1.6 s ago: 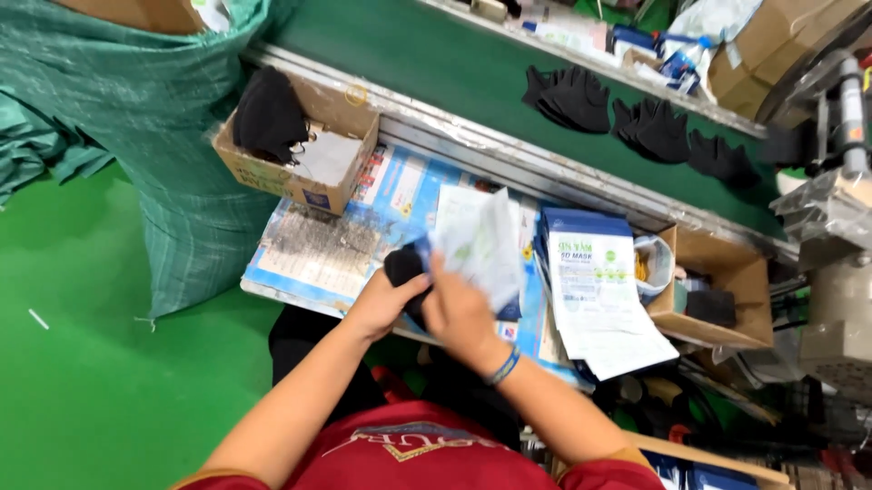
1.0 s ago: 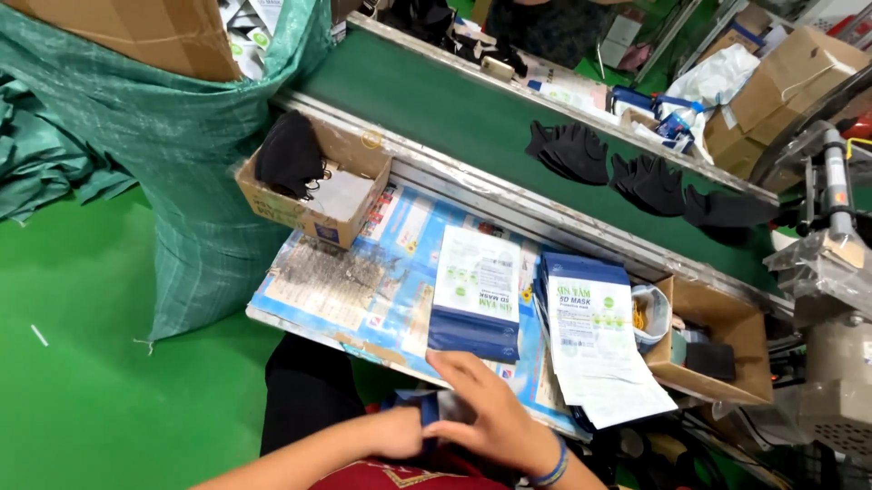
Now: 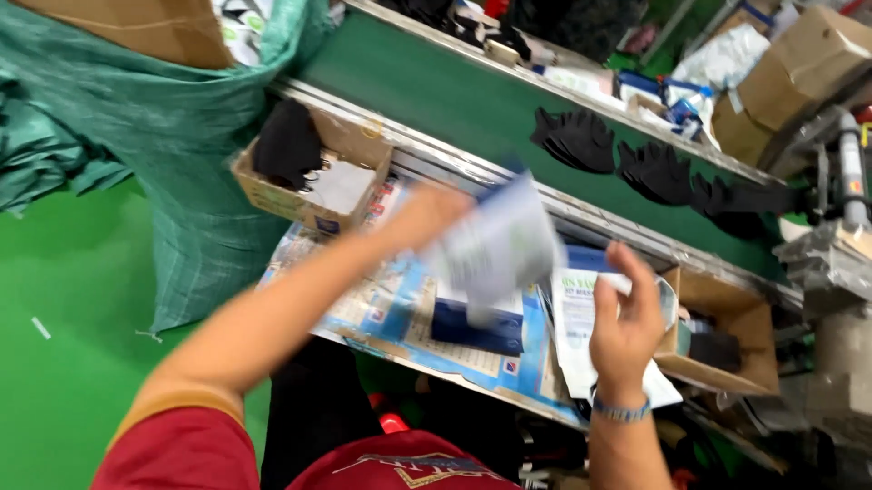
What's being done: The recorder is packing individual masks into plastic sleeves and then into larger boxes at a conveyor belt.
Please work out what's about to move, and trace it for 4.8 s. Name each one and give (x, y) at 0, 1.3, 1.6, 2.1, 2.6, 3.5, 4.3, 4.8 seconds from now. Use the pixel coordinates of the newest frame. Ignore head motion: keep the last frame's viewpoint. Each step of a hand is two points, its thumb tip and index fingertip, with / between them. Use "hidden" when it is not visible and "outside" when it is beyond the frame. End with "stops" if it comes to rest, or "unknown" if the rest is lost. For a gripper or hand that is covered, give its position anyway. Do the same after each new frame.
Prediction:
white and blue mask pouch: (477, 313) (477, 313) (477, 313) (477, 313) (483, 288) (482, 290) (480, 309) (480, 331)
bundle of black masks: (575, 139) (466, 236) (402, 313) (424, 329) (424, 373) (441, 325) (413, 324) (412, 330)
left hand: (455, 209)/(457, 215) (447, 262)/(444, 208) (398, 341)/(402, 291) (390, 347)/(397, 301) (405, 378)/(411, 331) (436, 319)/(448, 298) (428, 330)/(434, 317) (426, 353)/(446, 344)
right hand: (593, 284)/(602, 260) (468, 277)/(468, 259) (400, 334)/(409, 295) (409, 354)/(409, 340) (490, 346)/(485, 330) (488, 307)/(474, 296) (447, 341)/(451, 299) (421, 387)/(425, 339)

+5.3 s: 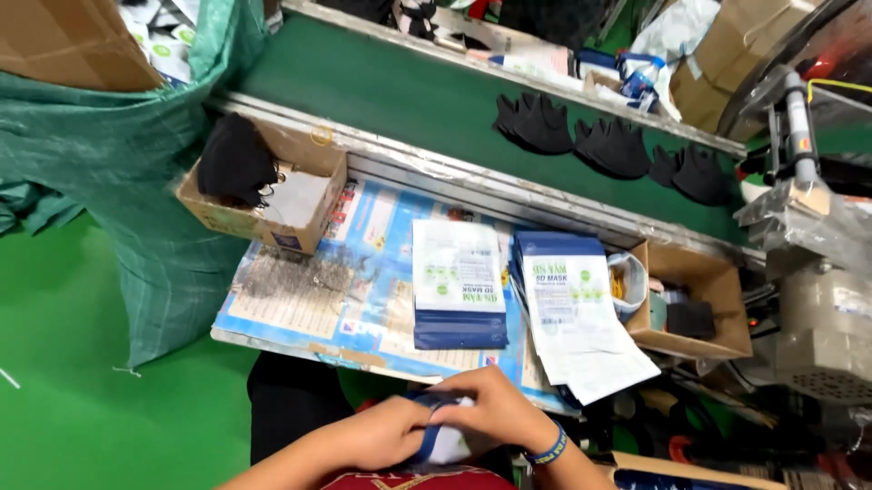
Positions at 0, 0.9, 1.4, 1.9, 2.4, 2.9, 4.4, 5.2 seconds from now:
white and blue mask pouch: (447, 433) (279, 6) outside outside hidden hidden hidden hidden
white and blue mask pouch: (458, 276) (458, 276) (458, 276) (458, 276) (458, 276) (451, 273) (442, 264) (423, 425)
bundle of black masks: (534, 124) (534, 124) (528, 113) (471, 173) (391, 299) (374, 342) (386, 319) hidden
left hand: (437, 450)/(445, 441) (289, 54)/(299, 80) (523, 121)/(494, 113) (450, 210)/(438, 123) (359, 310)/(359, 270) (366, 353)/(367, 329) (395, 299)/(397, 287) (436, 427)/(445, 417)
right hand: (435, 428)/(431, 402) (555, 183)/(567, 165) (528, 151)/(554, 142) (482, 213)/(477, 191) (389, 326)/(387, 311) (464, 332)/(454, 311) (413, 304)/(415, 273) (416, 420)/(404, 354)

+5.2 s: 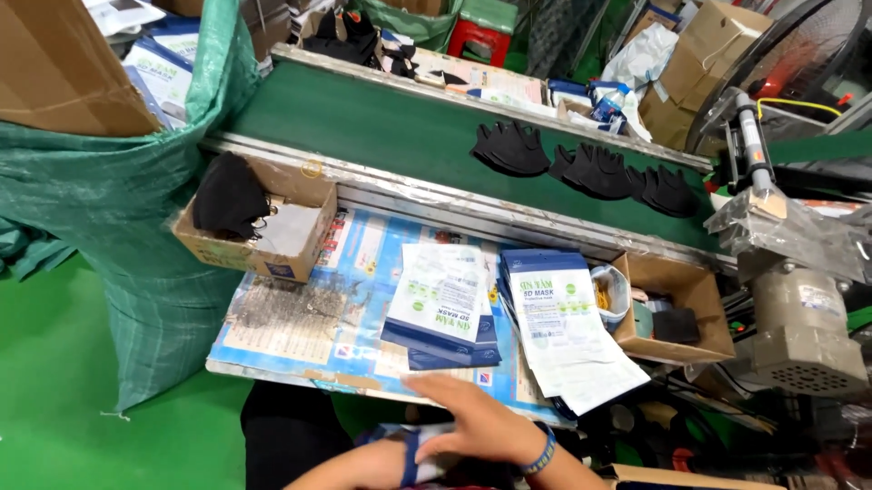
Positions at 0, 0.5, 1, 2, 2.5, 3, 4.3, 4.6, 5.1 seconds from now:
white and blue mask pouch: (422, 453) (441, 411) (417, 162) hidden hidden hidden hidden hidden hidden
white and blue mask pouch: (437, 299) (437, 299) (437, 299) (437, 299) (437, 299) (437, 299) (438, 280) (429, 273) (408, 282)
bundle of black masks: (511, 150) (511, 150) (511, 150) (479, 167) (365, 322) (386, 334) (414, 367) (384, 345) (369, 353)
left hand: (437, 454)/(446, 444) (424, 385)/(414, 355) (355, 156)/(350, 168) (471, 202)/(452, 136) (374, 359)/(352, 294) (368, 372)/(359, 305) (416, 361)/(426, 343) (393, 332)/(405, 309) (384, 333)/(396, 315)
right hand: (414, 448)/(400, 382) (443, 377)/(443, 379) (519, 222)/(528, 199) (491, 200)/(498, 181) (382, 346)/(395, 319) (389, 371)/(392, 353) (443, 304)/(432, 299) (440, 302)/(428, 294) (402, 337)/(398, 299)

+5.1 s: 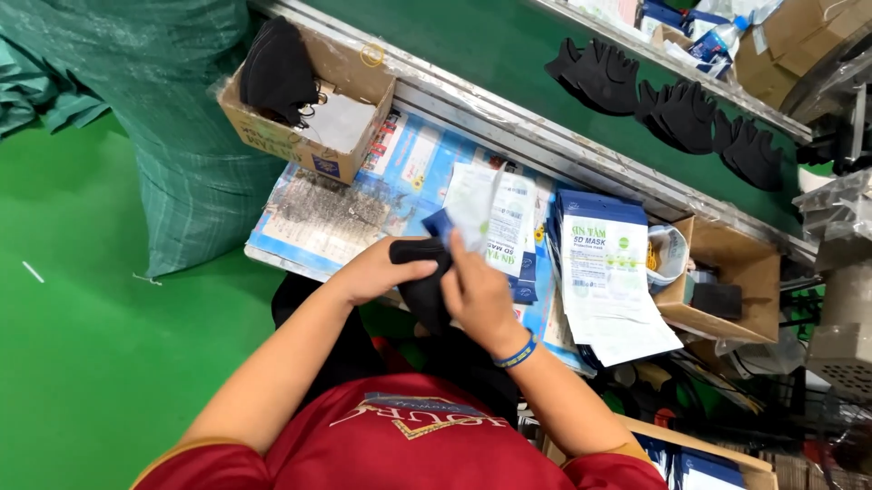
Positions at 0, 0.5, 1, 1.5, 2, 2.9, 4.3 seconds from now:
white and blue mask pouch: (466, 211) (482, 217) (493, 214) (479, 247) (480, 377) (510, 195) hidden
bundle of black masks: (424, 279) (420, 269) (437, 266) (416, 239) hidden hidden hidden
bundle of black masks: (594, 76) (594, 76) (594, 76) (594, 76) (594, 76) (594, 76) (425, 228)
left hand: (430, 260)/(443, 244) (415, 258)/(423, 241) (436, 247)/(447, 231) (435, 249)/(442, 243) (462, 388)/(477, 384) (476, 137)/(471, 147) (396, 245)/(412, 191)
right hand: (449, 268)/(453, 227) (463, 262)/(461, 228) (472, 240)/(461, 234) (434, 266)/(436, 235) (463, 364)/(458, 338) (597, 202)/(601, 186) (445, 255)/(442, 230)

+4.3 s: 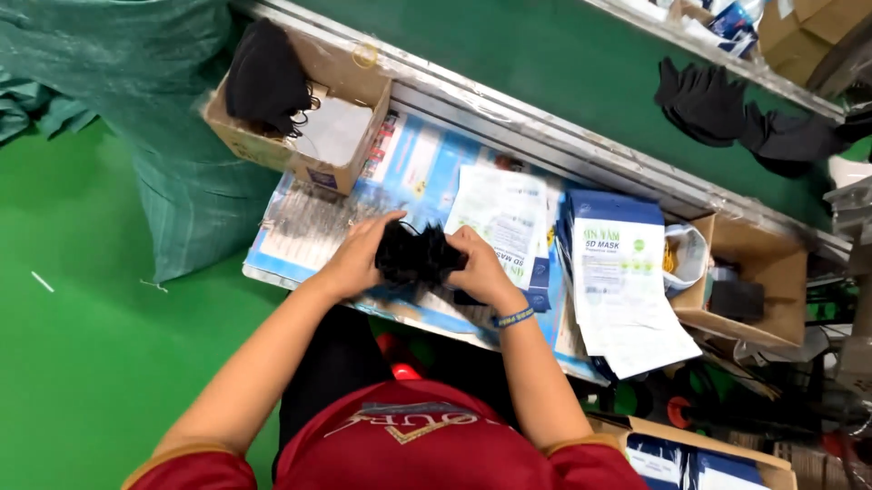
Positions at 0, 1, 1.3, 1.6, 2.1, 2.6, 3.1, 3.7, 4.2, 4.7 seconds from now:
white and blue mask pouch: (496, 225) (484, 247) (490, 235) (487, 251) (488, 300) (466, 442) (477, 388) hidden hidden hidden
bundle of black masks: (417, 256) (402, 319) (451, 366) (459, 346) (421, 292) hidden hidden hidden hidden hidden
bundle of black masks: (702, 103) (702, 103) (702, 103) (702, 103) (702, 103) (702, 103) (702, 103) (702, 103) (559, 32) (438, 250)
left hand: (390, 269)/(402, 212) (392, 317)/(379, 292) (449, 361)/(450, 339) (448, 340)/(463, 321) (438, 279)/(435, 269) (455, 437)/(465, 426) (463, 351)/(459, 338) (392, 70)/(393, 69) (529, 77)/(502, 46) (403, 268)/(411, 192)
right hand: (443, 275)/(438, 248) (480, 303)/(480, 295) (488, 280)/(491, 278) (492, 261)/(473, 251) (441, 306)/(448, 266) (446, 419)/(442, 368) (490, 346)/(494, 344) (592, 105)/(625, 86) (532, 92)/(548, 71) (434, 273)/(436, 241)

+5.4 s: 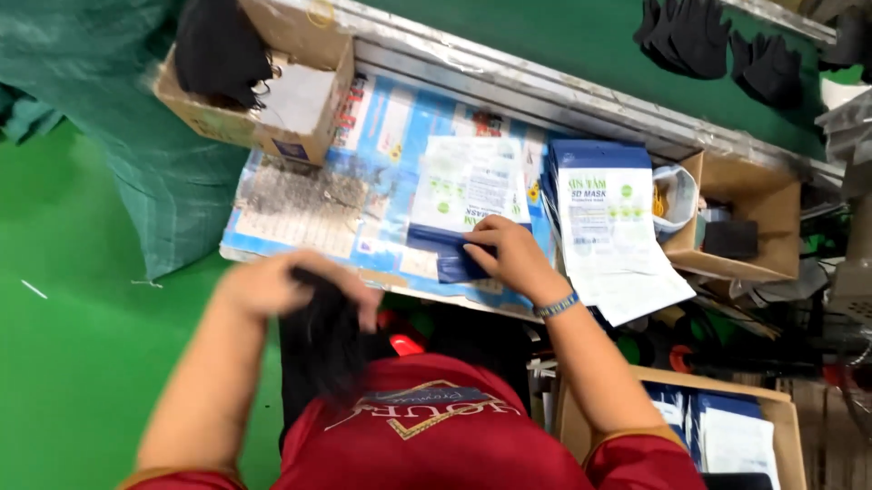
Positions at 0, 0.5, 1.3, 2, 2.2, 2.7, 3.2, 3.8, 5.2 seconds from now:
white and blue mask pouch: (466, 191) (474, 183) (507, 192) (461, 310) (477, 339) (497, 312) (509, 296) hidden hidden
bundle of black masks: (331, 333) (453, 319) (391, 268) hidden hidden hidden hidden hidden hidden
left hand: (331, 313)/(367, 290) (447, 317)/(447, 300) (422, 213)/(423, 193) (456, 316)/(466, 309) (456, 361)/(460, 353) (473, 298)/(467, 283) (490, 248)/(483, 248) (428, 226)/(406, 188) (434, 217)/(425, 188)
right hand: (463, 257)/(462, 250) (478, 224)/(482, 219) (440, 236)/(437, 195) (435, 332)/(427, 264) (462, 325)/(457, 302) (511, 295)/(503, 282) (572, 270)/(564, 264) (475, 243)/(498, 212) (601, 107)/(635, 75)

